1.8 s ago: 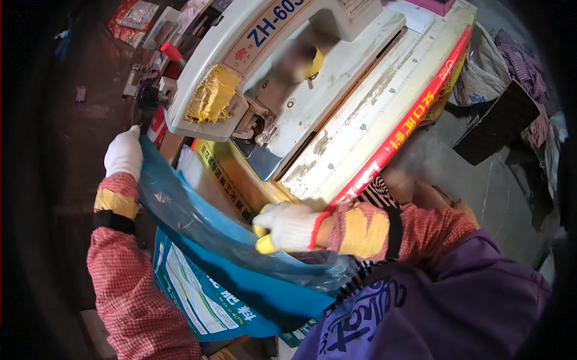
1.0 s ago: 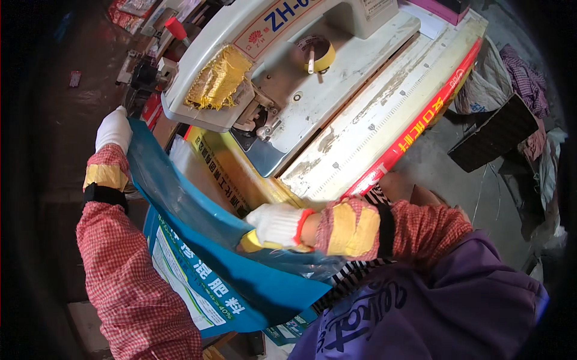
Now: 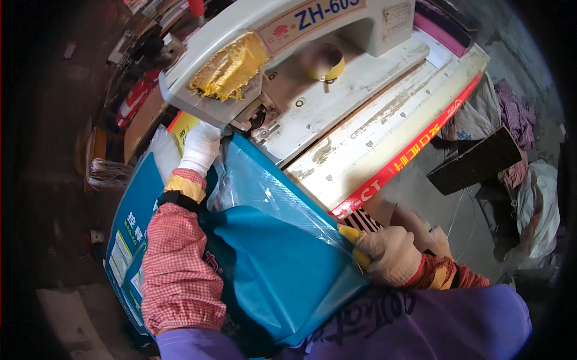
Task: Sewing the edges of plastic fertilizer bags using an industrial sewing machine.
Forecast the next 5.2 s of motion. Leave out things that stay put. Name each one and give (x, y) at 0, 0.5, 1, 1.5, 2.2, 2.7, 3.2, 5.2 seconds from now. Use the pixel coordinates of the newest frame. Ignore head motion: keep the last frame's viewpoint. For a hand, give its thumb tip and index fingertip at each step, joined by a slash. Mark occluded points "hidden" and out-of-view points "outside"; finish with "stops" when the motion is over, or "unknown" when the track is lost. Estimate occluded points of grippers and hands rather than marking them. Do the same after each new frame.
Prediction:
teal plastic fertilizer bag: (266, 256) (259, 240) (227, 222) (236, 273) (201, 216) (204, 227) (174, 191) (178, 218)
left hand: (214, 133)/(218, 127) (227, 124)/(228, 121) (192, 146)/(193, 141) (315, 233)/(294, 232) (339, 332)/(308, 329) (325, 340)/(315, 340) (234, 293)/(216, 294) (283, 326)/(281, 322)
right hand: (347, 258)/(351, 247) (345, 246)/(351, 241) (269, 162)/(270, 161) (257, 182)/(257, 178) (268, 261)/(273, 249) (272, 189)/(273, 177) (247, 205)/(250, 200) (262, 197)/(265, 193)

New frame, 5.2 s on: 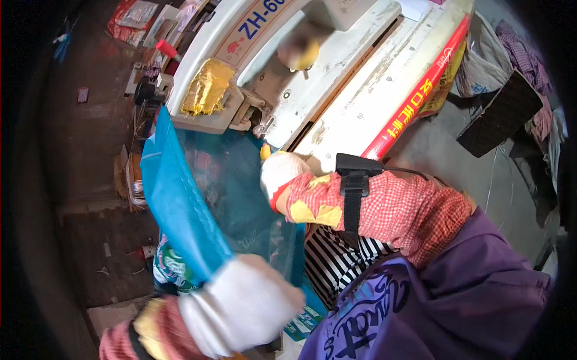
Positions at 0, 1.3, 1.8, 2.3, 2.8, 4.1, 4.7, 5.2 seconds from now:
teal plastic fertilizer bag: (198, 211) (140, 223) (127, 225) (227, 242) (225, 278) (208, 309) (226, 295) (227, 286)
left hand: (275, 293)/(272, 289) (177, 268)/(148, 257) (123, 283)/(111, 274) (218, 315)/(216, 309) (180, 243)/(184, 236) (264, 345)/(267, 338) (262, 333)/(265, 330) (279, 319)/(279, 309)
right hand: (277, 186)/(280, 182) (189, 205)/(189, 191) (204, 170)/(193, 140) (296, 312)/(286, 313) (231, 226)/(235, 212) (227, 250)/(212, 243) (240, 218)/(228, 211) (238, 220)/(226, 208)

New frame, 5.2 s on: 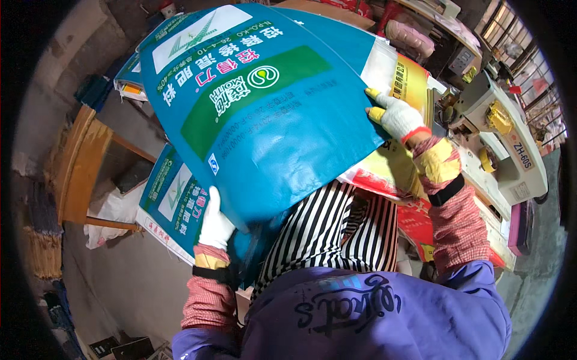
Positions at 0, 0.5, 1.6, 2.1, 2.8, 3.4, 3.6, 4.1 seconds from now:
teal plastic fertilizer bag: (257, 103) (243, 113) (261, 107) (216, 110) (195, 215) (211, 188) (344, 223) (344, 223)
teal plastic fertilizer bag: (343, 43) (343, 43) (343, 43) (343, 43) (343, 43) (343, 43) (343, 43) (306, 57)
left hand: (222, 191)/(230, 183) (189, 189)/(201, 179) (189, 228)/(199, 214) (222, 228)/(219, 227) (227, 297)/(226, 301) (211, 274)/(203, 271) (233, 214)/(230, 202) (341, 135)/(338, 129)
right hand: (368, 111)/(369, 93) (380, 117)/(389, 97) (383, 208)/(364, 196) (376, 163)/(371, 136) (307, 202)/(312, 199) (277, 209)/(270, 198) (291, 216)/(281, 203) (347, 194)/(336, 183)

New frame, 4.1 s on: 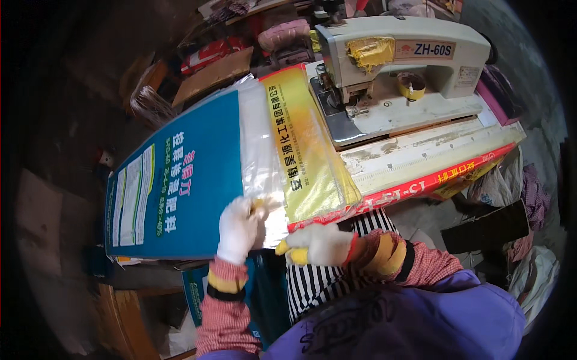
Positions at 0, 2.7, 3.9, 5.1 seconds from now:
teal plastic fertilizer bag: (189, 180) (218, 177) (267, 217) (326, 176)
left hand: (257, 213)/(252, 210) (213, 9)/(216, 2) (268, 44)/(262, 45) (306, 98)/(309, 98)
right hand: (289, 256)/(278, 252) (253, 268)/(243, 271) (298, 189)/(294, 182) (384, 231)/(381, 218)

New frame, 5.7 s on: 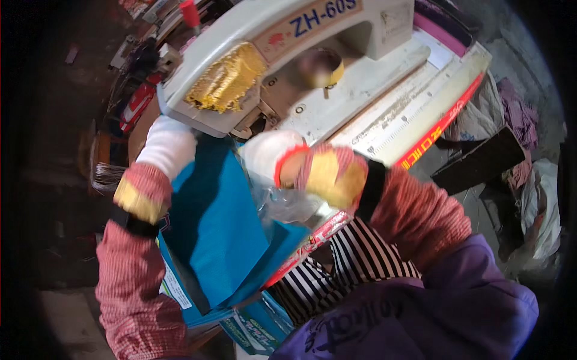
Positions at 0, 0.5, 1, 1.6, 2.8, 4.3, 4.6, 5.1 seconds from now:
teal plastic fertilizer bag: (221, 225) (192, 195) (200, 209) (193, 243) (184, 233) (183, 235) (174, 239) (177, 234)
left hand: (180, 144)/(184, 135) (305, 241)/(307, 195) (288, 272)/(239, 270) outside (291, 331)/(282, 328) (328, 317)/(323, 314) (319, 307)/(297, 309) (318, 315)/(305, 309)
right hand: (257, 172)/(256, 169) (248, 178)/(241, 174) (248, 179)/(236, 173) (237, 184)/(237, 179) (234, 195)/(237, 193) (251, 231)/(257, 225) (250, 247)/(257, 241) (240, 235)/(243, 227)

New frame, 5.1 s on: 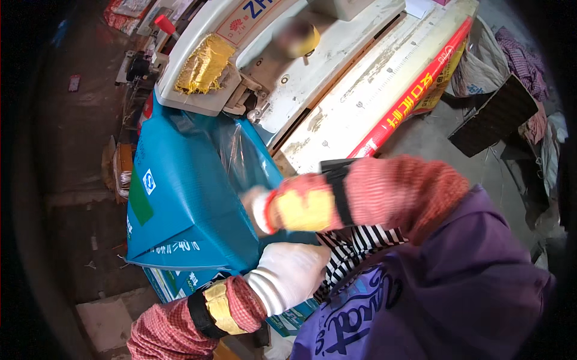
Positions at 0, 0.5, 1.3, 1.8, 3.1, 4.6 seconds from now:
teal plastic fertilizer bag: (194, 193) (194, 185) (195, 179) (209, 186) (207, 186) (131, 226)
left hand: (325, 271)/(313, 264) (351, 251)/(347, 244) (327, 248)/(325, 245) (300, 275)/(296, 274) (283, 218)/(284, 200) (173, 265)/(132, 260)
right hand: (255, 195)/(258, 187) (289, 152)/(299, 151) (276, 190)/(265, 190) (294, 166)/(291, 152) (279, 173)/(292, 167) (191, 240)/(179, 224)

